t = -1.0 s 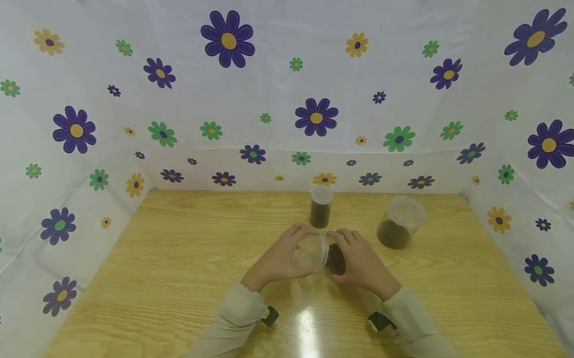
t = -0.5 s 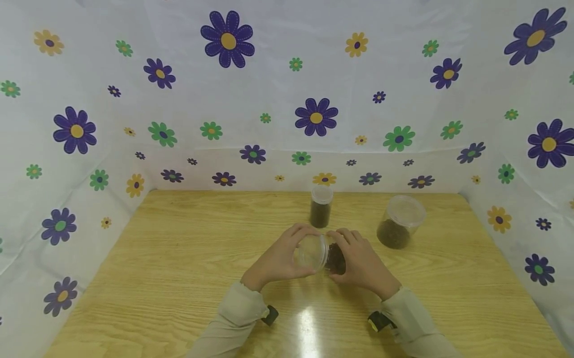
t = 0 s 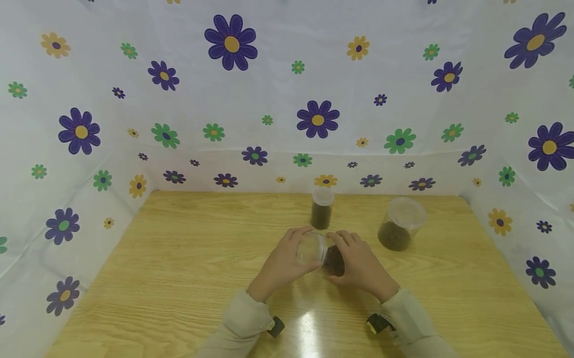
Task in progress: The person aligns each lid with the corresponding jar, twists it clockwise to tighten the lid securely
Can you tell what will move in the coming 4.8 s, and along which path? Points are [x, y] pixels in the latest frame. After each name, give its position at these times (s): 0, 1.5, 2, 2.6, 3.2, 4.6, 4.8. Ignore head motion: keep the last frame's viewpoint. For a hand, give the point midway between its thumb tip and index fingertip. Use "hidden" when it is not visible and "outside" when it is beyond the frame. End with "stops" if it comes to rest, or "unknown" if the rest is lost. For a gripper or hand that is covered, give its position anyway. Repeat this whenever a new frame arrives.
wide clear lidded jar with dark contents: [322, 255] [323, 256] [324, 253] [327, 251] [319, 249] [263, 240] [258, 238]
left hand: [307, 241] [310, 247] [311, 242] [307, 242] [303, 244] [250, 234] [246, 232]
right hand: [316, 252] [317, 251] [319, 250] [319, 248] [311, 245] [259, 233] [255, 232]

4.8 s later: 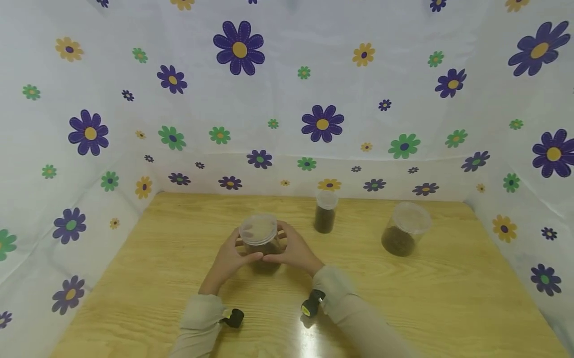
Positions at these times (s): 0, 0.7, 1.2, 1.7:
wide clear lidded jar with dark contents: [262, 241] [246, 235] [239, 233] [237, 232]
left hand: [250, 235] [236, 230] [230, 227] [227, 226]
right hand: [259, 235] [245, 231] [239, 228] [236, 227]

